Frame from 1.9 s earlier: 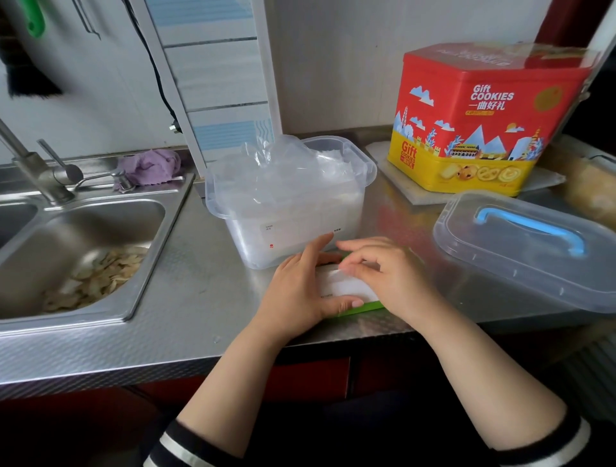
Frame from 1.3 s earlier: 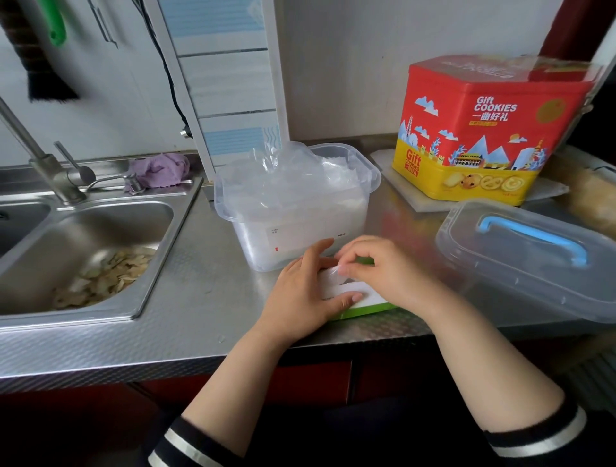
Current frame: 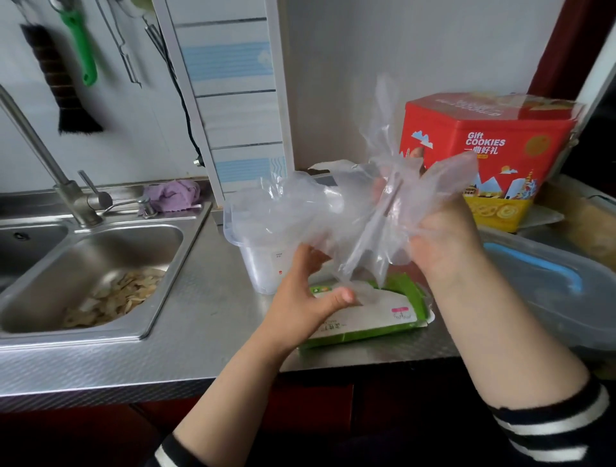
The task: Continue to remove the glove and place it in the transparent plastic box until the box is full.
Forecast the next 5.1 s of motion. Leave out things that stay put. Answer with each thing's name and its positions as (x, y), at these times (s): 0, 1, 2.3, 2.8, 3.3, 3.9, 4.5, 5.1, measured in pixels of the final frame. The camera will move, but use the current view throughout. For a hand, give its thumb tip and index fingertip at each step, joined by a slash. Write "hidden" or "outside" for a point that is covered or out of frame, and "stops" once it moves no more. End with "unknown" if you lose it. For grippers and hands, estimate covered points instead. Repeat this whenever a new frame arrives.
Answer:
clear plastic glove: (395, 193) (337, 188) (274, 207) (299, 205) hidden hidden hidden hidden
clear plastic glove: (371, 212) (308, 197) (141, 217) (223, 115) (273, 182) (290, 185) (296, 207) (280, 200)
left hand: (361, 292)/(334, 247) (291, 202)/(294, 214) (104, 206)/(138, 213) (211, 105)/(243, 104) (216, 173)/(193, 157) (287, 226)/(290, 206) (282, 242)/(295, 222) (305, 248)/(299, 234)
right hand: (409, 153)/(390, 164) (364, 179)/(353, 189) (284, 205)/(291, 221) (338, 103)/(288, 151) (323, 170)/(322, 138) (320, 182)/(333, 167) (326, 234)/(309, 222) (318, 176)/(315, 179)

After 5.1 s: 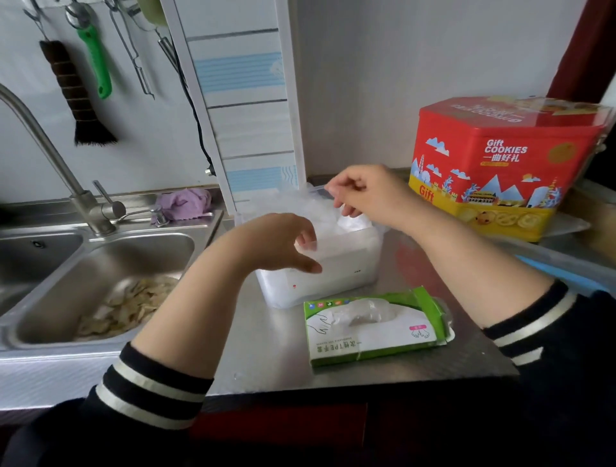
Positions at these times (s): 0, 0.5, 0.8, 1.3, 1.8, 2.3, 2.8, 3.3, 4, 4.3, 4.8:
green and white glove box: (375, 326) (375, 326) (374, 339) (378, 338) (373, 331) stops
clear plastic glove: (361, 311) (357, 311) (356, 312) (372, 291) (380, 273) (367, 269) (336, 233) (307, 221) (301, 218) (295, 223) (295, 223)
left hand: (318, 265)/(312, 250) (343, 263)/(333, 250) (376, 336)/(353, 279) (372, 330)/(353, 288) (366, 255)/(353, 240) (337, 229)/(332, 217) (287, 217)/(288, 202) (259, 200)/(271, 202) (274, 201)/(285, 219) (271, 209)/(281, 215) (265, 222)/(270, 212)
right hand: (332, 191)/(328, 194) (342, 334)/(339, 310) (347, 315)/(347, 308) (376, 249)/(363, 272) (396, 216)/(367, 231) (387, 220)/(371, 227) (377, 220)/(386, 203) (342, 189)/(353, 189) (321, 182)/(328, 197) (320, 198)/(321, 212) (345, 326)/(343, 307)

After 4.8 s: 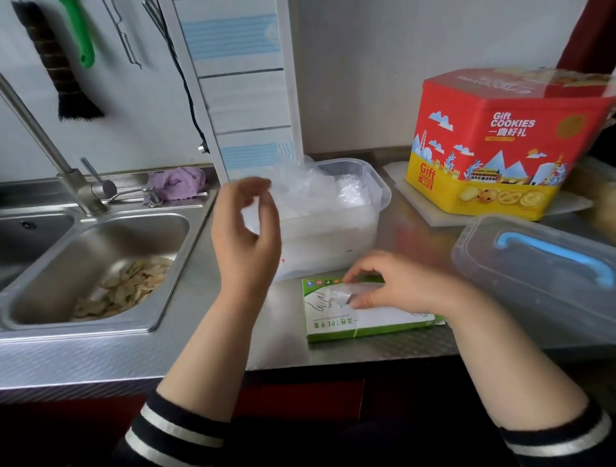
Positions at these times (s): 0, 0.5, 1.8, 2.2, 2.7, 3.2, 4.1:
clear plastic glove: (346, 294) (340, 296) (408, 221) (377, 245) (355, 223) (333, 219) (321, 196)
left hand: (262, 197)/(268, 185) (371, 309)/(347, 250) (367, 301)/(354, 284) (376, 231)/(356, 213) (343, 191)/(332, 172) (320, 181)/(305, 160) (279, 135)/(284, 158)
right hand: (344, 304)/(343, 285) (341, 293)/(337, 292) (437, 176)/(429, 175) (391, 189)/(368, 195) (360, 229)/(358, 222) (355, 182)/(349, 191) (350, 149)/(347, 153)

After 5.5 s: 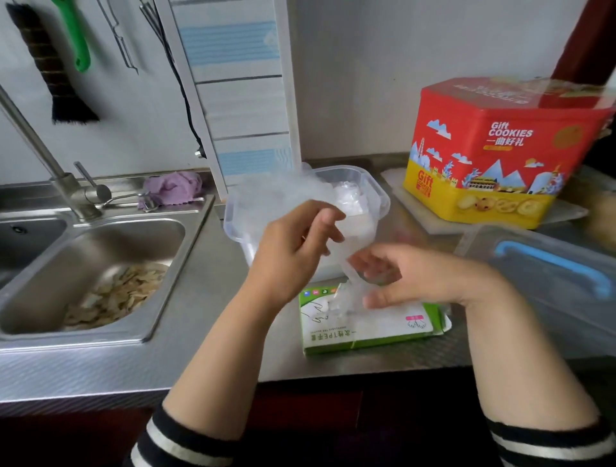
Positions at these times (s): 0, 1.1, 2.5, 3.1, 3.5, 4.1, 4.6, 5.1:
clear plastic glove: (354, 292) (398, 243) (335, 219) (304, 199) (299, 191) (298, 206) stops
left hand: (337, 206)/(343, 218) (387, 261)/(369, 239) (318, 179)/(325, 186) (277, 174)/(273, 188) (283, 161)/(287, 160) (288, 203)/(288, 200) (385, 311)/(365, 258) (375, 322)/(355, 277)
right hand: (359, 304)/(347, 279) (391, 214)/(367, 217) (372, 226)/(372, 215) (342, 159)/(349, 159) (344, 177)/(338, 180) (347, 162)/(347, 165) (352, 309)/(354, 303) (360, 273)/(362, 285)

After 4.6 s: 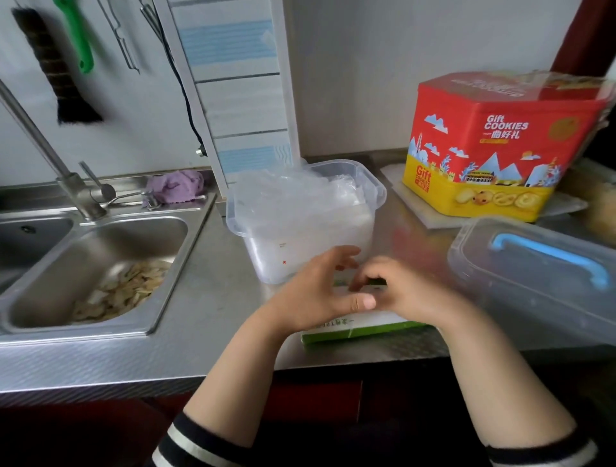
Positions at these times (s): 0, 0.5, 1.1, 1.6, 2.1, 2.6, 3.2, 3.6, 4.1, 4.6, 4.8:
clear plastic glove: (354, 293) (353, 289) (373, 251) (350, 246) (334, 227) (311, 266) (324, 267) (327, 244) (305, 186) (294, 195) (292, 195)
left hand: (379, 300)/(361, 251) (371, 312)/(351, 269) (317, 217)/(365, 252) (348, 224)/(359, 233) (306, 184)/(308, 213) (311, 189)/(340, 178) (333, 201)/(354, 208) (293, 177)/(313, 173) (256, 173)/(258, 155) (267, 193)/(257, 173) (229, 169)/(226, 144)
right hand: (348, 300)/(350, 294) (356, 265)/(358, 277) (396, 212)/(392, 216) (367, 248)/(373, 261) (362, 269)/(346, 263) (342, 261)/(315, 270) (322, 255)/(318, 247) (331, 255)/(326, 253) (326, 161)/(336, 144) (330, 169)/(335, 144) (342, 147)/(344, 139)

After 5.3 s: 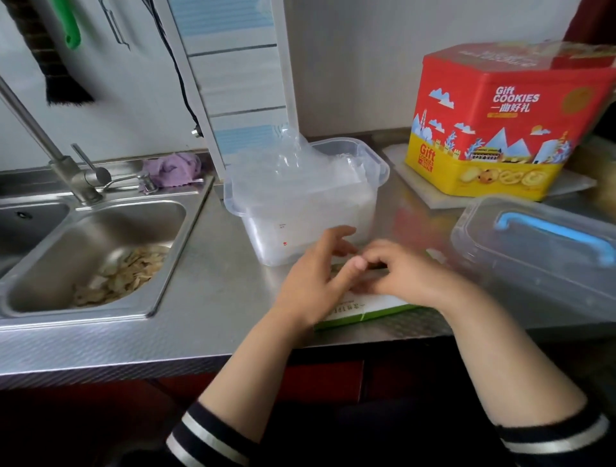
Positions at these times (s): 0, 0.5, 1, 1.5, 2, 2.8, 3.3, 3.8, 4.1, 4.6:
green and white glove box: (368, 301) (382, 299) (374, 290) (374, 290) (374, 290) (374, 290) (374, 290) (374, 290) (374, 290) (374, 297)
clear plastic glove: (364, 276) (362, 273) (387, 216) (340, 149) (281, 161) (307, 165) (316, 167) (297, 173) stops
clear plastic glove: hidden hidden hidden (366, 278) (366, 278) (366, 278) (366, 278) (366, 278) (361, 278) (353, 277)
left hand: (367, 261)/(358, 235) (380, 293)/(360, 249) (334, 235)/(340, 234) (305, 112)/(350, 125) (255, 135)/(254, 130) (306, 183)/(309, 182) (306, 153)/(297, 182) (252, 160)/(253, 161) (354, 240)/(348, 229) (371, 294)/(351, 256)
right hand: (346, 288)/(348, 280) (365, 245)/(368, 256) (421, 161)/(408, 179) (331, 175)/(335, 172) (289, 163)/(292, 176) (353, 128)/(343, 139) (333, 119)/(326, 125) (364, 178)/(360, 176) (340, 291)/(348, 277) (347, 267)/(355, 269)

